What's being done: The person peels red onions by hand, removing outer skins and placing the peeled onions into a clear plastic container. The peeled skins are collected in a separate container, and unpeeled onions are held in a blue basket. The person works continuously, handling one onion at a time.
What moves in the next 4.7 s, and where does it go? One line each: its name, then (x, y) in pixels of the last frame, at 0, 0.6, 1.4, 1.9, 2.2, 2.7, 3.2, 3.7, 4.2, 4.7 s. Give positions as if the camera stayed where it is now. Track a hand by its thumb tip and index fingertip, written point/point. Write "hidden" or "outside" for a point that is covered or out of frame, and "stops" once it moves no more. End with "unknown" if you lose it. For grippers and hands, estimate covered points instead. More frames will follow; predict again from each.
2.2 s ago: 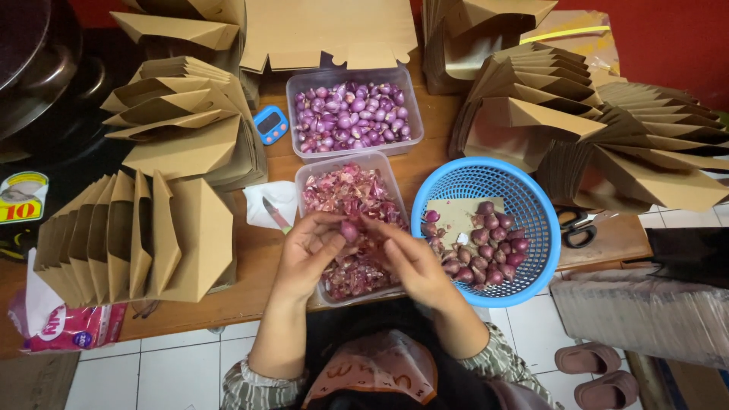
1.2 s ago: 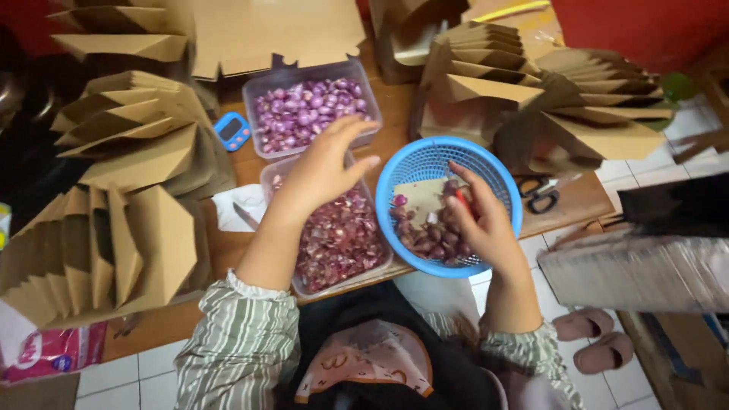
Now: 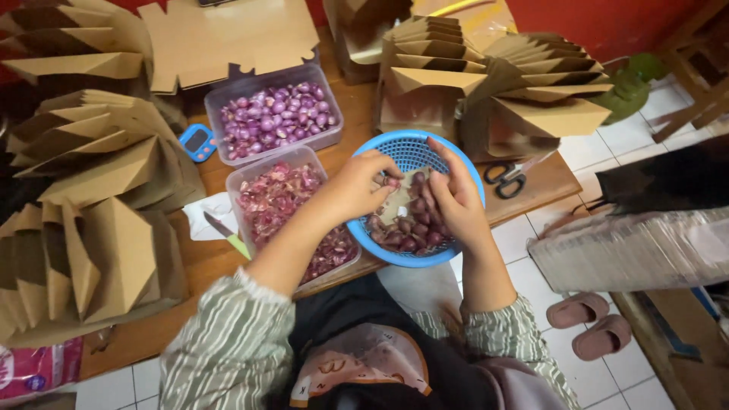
small red onion: (392, 182) (289, 214) hidden hidden (280, 220) (274, 217) stops
red-handled paring knife: (381, 186) (292, 212) (284, 217) (288, 219) (292, 213) (296, 203) (295, 207) (282, 217) (284, 215) (300, 201)
left hand: (392, 187)/(398, 172) (291, 220)/(281, 218) (285, 231)/(288, 221) (288, 231)/(283, 211) (276, 222)/(280, 204) (272, 218)/(271, 201) (271, 223)/(260, 208) (280, 228)/(268, 212) (275, 227)/(269, 211) (270, 229)/(267, 209)
right hand: (434, 175)/(430, 138) (307, 225)/(283, 208) (309, 221)/(285, 217) (312, 224)/(288, 218) (315, 223)/(292, 214) (323, 217)/(302, 210) (310, 224)/(294, 198) (302, 228)/(279, 217) (305, 225)/(281, 213) (317, 213)/(297, 199)

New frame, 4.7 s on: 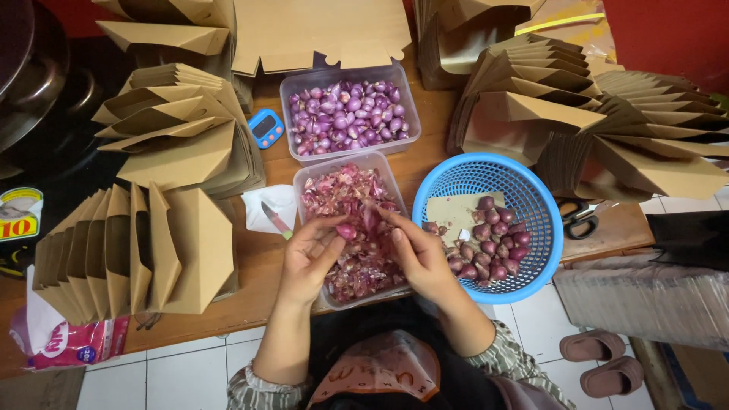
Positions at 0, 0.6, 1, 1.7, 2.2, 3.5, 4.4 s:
small red onion: (346, 231) (350, 237) (354, 236) (364, 230) (358, 233) (352, 241) (353, 238)
red-handled paring knife: (380, 219) (364, 237) (362, 230) (380, 234) (360, 232) (366, 238) (371, 240)
left hand: (344, 241)/(343, 220) (347, 248)/(344, 233) (351, 244)/(347, 229) (355, 238)/(353, 219) (358, 238)/(343, 227) (355, 250)/(340, 238) (352, 246)/(341, 233)
right hand: (397, 234)/(378, 216) (385, 250)/(361, 232) (386, 253)/(364, 229) (391, 250)/(377, 220) (384, 253)/(361, 226) (389, 254)/(367, 235) (389, 257)/(365, 237)

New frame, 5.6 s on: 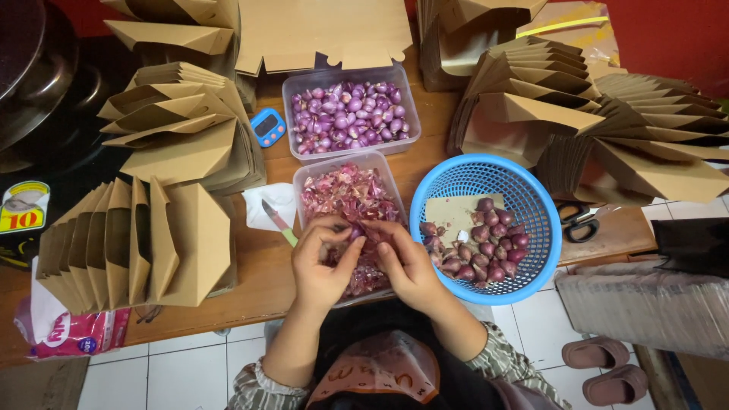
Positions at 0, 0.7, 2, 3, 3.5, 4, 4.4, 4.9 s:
red-handled paring knife: hidden (364, 234) (366, 235) (362, 233) (358, 239) (362, 240) (367, 229) (383, 226)
left hand: (363, 238)/(348, 239) (354, 246)/(343, 233) (355, 241)/(342, 236) (354, 243)/(345, 228) (347, 244)/(336, 235) (352, 243)/(340, 240) (359, 245)/(350, 239) (349, 240)/(340, 227)
right hand: (383, 244)/(364, 226) (386, 252)/(360, 233) (379, 247)/(358, 234) (383, 254)/(358, 233) (381, 254)/(359, 237) (373, 252)/(354, 232) (389, 241)/(373, 238) (391, 234)/(386, 221)

